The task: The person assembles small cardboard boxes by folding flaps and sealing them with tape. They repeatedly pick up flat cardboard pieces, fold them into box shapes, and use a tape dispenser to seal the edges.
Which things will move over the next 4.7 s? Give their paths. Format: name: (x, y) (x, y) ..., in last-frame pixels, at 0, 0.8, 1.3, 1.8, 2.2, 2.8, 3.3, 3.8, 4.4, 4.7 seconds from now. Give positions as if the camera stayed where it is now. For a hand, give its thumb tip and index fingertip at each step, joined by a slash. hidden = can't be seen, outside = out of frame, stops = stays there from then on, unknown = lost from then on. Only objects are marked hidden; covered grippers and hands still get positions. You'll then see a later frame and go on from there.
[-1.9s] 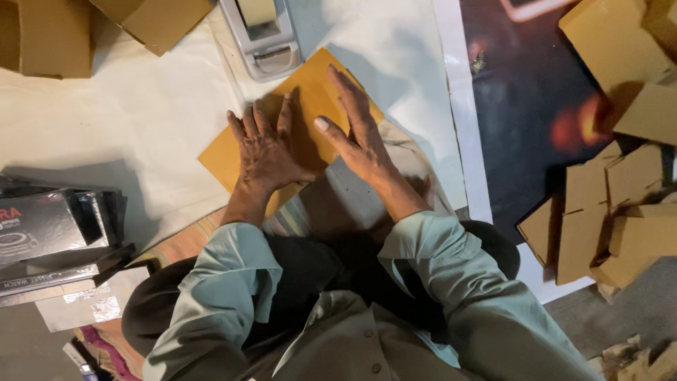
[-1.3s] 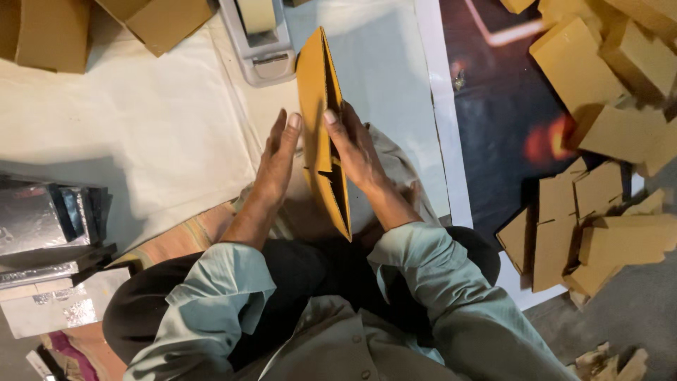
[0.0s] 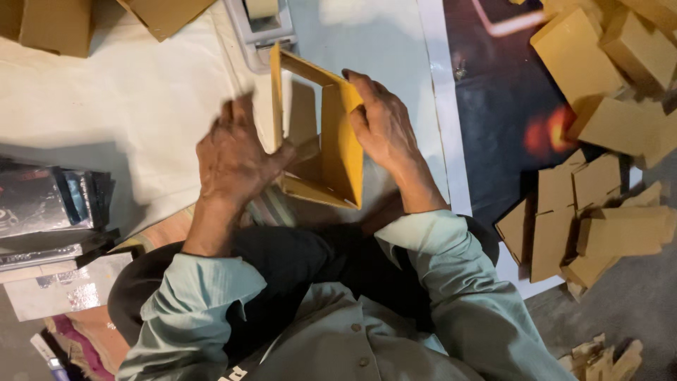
small yellow-brown cardboard box: (317, 129) (280, 121) (286, 124) (291, 127) (307, 119) (298, 102) (292, 96) (294, 105) (292, 113) (295, 116)
left hand: (291, 150)/(257, 90) (243, 106)/(196, 52) (232, 90)/(219, 55) (259, 86)/(237, 58) (239, 106)/(235, 86) (199, 71)/(204, 68) (218, 91)/(215, 67) (258, 100)/(227, 78) (248, 104)/(239, 86) (239, 105)/(246, 89)
right hand: (359, 106)/(349, 60) (304, 116)/(315, 65) (317, 98)/(318, 78) (320, 121)/(326, 97) (323, 89)/(331, 47) (390, 64)/(379, 60) (356, 81)/(356, 55) (339, 103)/(356, 51) (338, 98)/(342, 56) (355, 83)/(341, 73)

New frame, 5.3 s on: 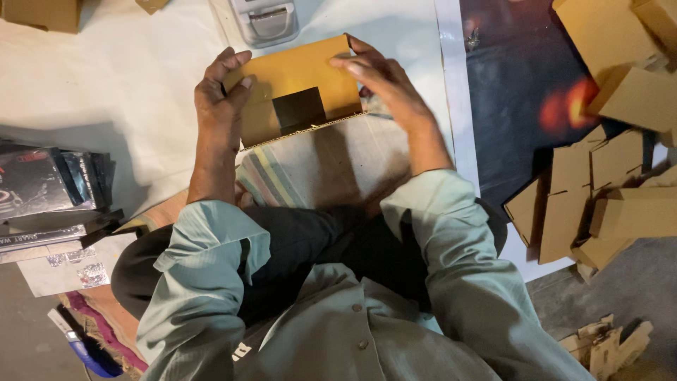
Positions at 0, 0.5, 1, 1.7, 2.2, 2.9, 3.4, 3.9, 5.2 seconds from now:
small yellow-brown cardboard box: (296, 91) (297, 92) (284, 101) (284, 89) (297, 103) (299, 120) (303, 119) (306, 130) (305, 135)
strip of clear tape: hidden hidden hidden hidden hidden hidden hidden outside (289, 20)
left hand: (249, 82)/(245, 58) (242, 67)/(251, 56) (281, 75)/(260, 61) (279, 92)/(204, 74) (276, 59)/(250, 45) (315, 72)/(296, 85) (316, 66)/(290, 31) (331, 76)/(298, 42) (331, 83)/(300, 51)
right hand: (355, 81)/(341, 64) (329, 108)/(337, 53) (311, 99)/(323, 58) (323, 83)/(343, 26) (318, 90)/(337, 53) (325, 89)/(346, 69) (333, 86)/(351, 72) outside/(314, 7) (297, 29)/(300, 35)

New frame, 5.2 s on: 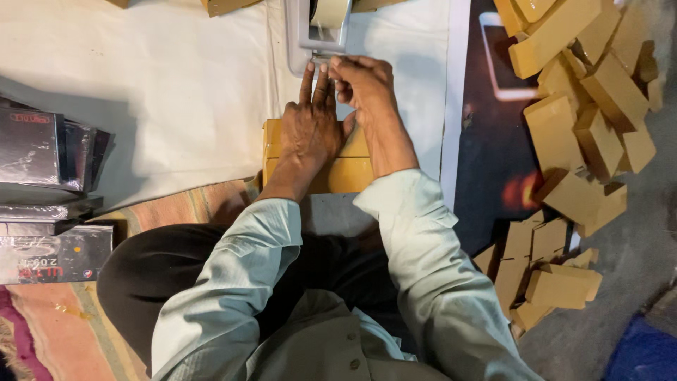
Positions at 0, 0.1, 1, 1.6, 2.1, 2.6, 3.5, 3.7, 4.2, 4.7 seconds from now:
small yellow-brown cardboard box: (320, 157) (322, 158) (329, 158) (329, 158) (329, 158) (329, 158) (329, 158) (329, 158) (329, 158) (327, 140)
strip of clear tape: (330, 50) (331, 57) (320, 88) (325, 84) (319, 89) (319, 91) (329, 91) (328, 88) (346, 126) (310, 172)
left hand: (355, 115)/(329, 78) (354, 117)/(331, 77) (307, 72)/(305, 89) (311, 32)/(329, 60) (322, 41)/(333, 60) (337, 56)/(336, 61) (339, 61)/(337, 69) (343, 48)/(345, 59) (356, 117)/(361, 98) (298, 178)/(312, 137)
right hand: (336, 59)/(336, 65) (336, 66)/(336, 70) (332, 91)/(349, 68) (327, 91)/(363, 65) (330, 99)/(359, 80) (331, 102)/(347, 80) (330, 102)/(354, 73) (338, 101)/(367, 60) (362, 151)/(368, 111) (340, 165)/(386, 133)

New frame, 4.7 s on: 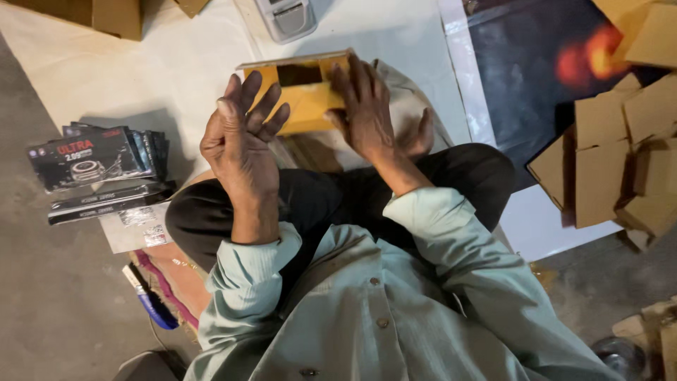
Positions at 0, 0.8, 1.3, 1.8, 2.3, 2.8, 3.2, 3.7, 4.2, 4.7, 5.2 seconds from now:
small yellow-brown cardboard box: (300, 93) (287, 105) (287, 105) (287, 105) (290, 105) (292, 120) (302, 127) (311, 129) (302, 115) stops
strip of clear tape: (243, 104) (302, 102) (292, 97) (273, 107) (256, 104) (291, 110) (291, 111) (291, 112) (291, 113) (286, 108) (304, 101)
left hand: (225, 106)/(239, 78) (259, 106)/(270, 85) (260, 106)/(271, 86) (247, 106)/(261, 86) (233, 101)/(249, 85) (274, 110)/(289, 97) (312, 126)/(319, 126) (326, 130)/(329, 126) (276, 107)/(294, 98) stops
right hand: (323, 111)/(340, 63) (331, 102)/(331, 95) (317, 101)/(326, 102) (340, 90)/(333, 93) (336, 103)/(341, 69) (331, 80)/(327, 78) (268, 154)/(231, 120) (274, 152)/(249, 127) (361, 111)/(353, 103) (344, 106)/(343, 104) (332, 118)/(337, 116)

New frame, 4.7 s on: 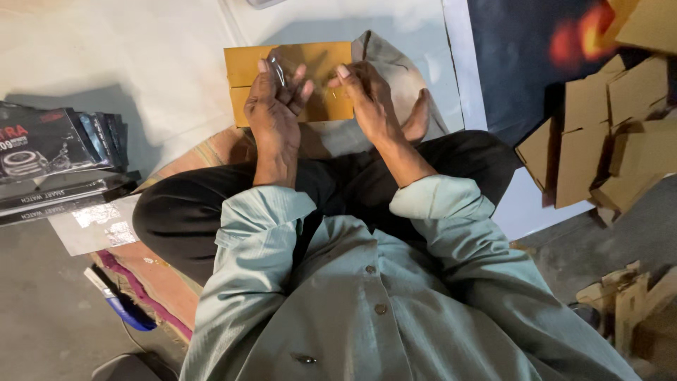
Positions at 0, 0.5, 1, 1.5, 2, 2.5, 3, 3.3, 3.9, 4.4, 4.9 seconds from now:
small yellow-brown cardboard box: (290, 84) (290, 84) (290, 84) (296, 82) (296, 87) (296, 90) (294, 84) (293, 88) (304, 82) (290, 75) (292, 74)
strip of clear tape: (277, 72) (297, 65) (305, 85) (308, 84) (308, 85) (309, 86) hidden hidden hidden hidden hidden
left hand: (259, 67)/(277, 56) (261, 67)/(281, 59) (279, 71)/(276, 59) (285, 79)/(271, 64) (284, 82)/(270, 71) (283, 84)/(274, 76) (284, 86)/(273, 73) (275, 76)/(229, 82) (242, 85)/(233, 77) (237, 79)/(228, 71) (234, 76)/(226, 66)
right hand: (340, 74)/(339, 72) (327, 86)/(331, 85) (332, 82)/(338, 80) (332, 80)/(337, 77) (329, 80)/(335, 81) (324, 75)/(342, 70) (307, 112)/(296, 76) (309, 124)/(297, 82) (277, 122)/(256, 76) (326, 120)/(315, 66) (278, 110)/(254, 79)

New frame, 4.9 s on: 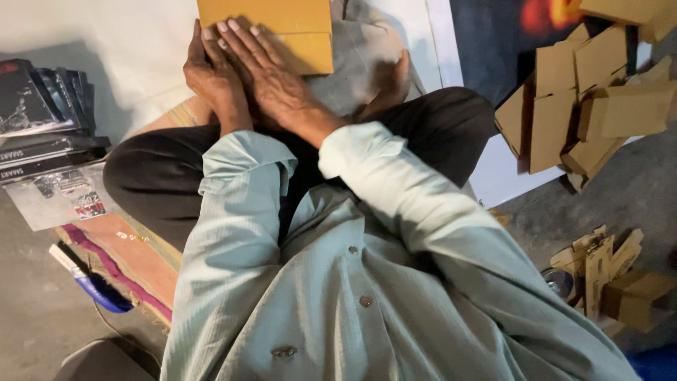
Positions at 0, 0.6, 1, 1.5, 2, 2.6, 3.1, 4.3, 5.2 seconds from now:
small yellow-brown cardboard box: (269, 34) (266, 31) (273, 36) (275, 36) (273, 32) (273, 30) (267, 34) (266, 32) (271, 13)
left hand: (205, 27)/(196, 18) (197, 26)/(194, 14) (205, 32)/(202, 19) (209, 28)/(206, 15) (204, 33)/(209, 18) (220, 12)/outside outside outside (131, 24)/(176, 8)
right hand: (254, 68)/(226, 27) (288, 14)/outside (231, 36)/outside (250, 31)/outside (238, 51)/outside outside (293, 7)/outside outside (375, 19)/(357, 10)

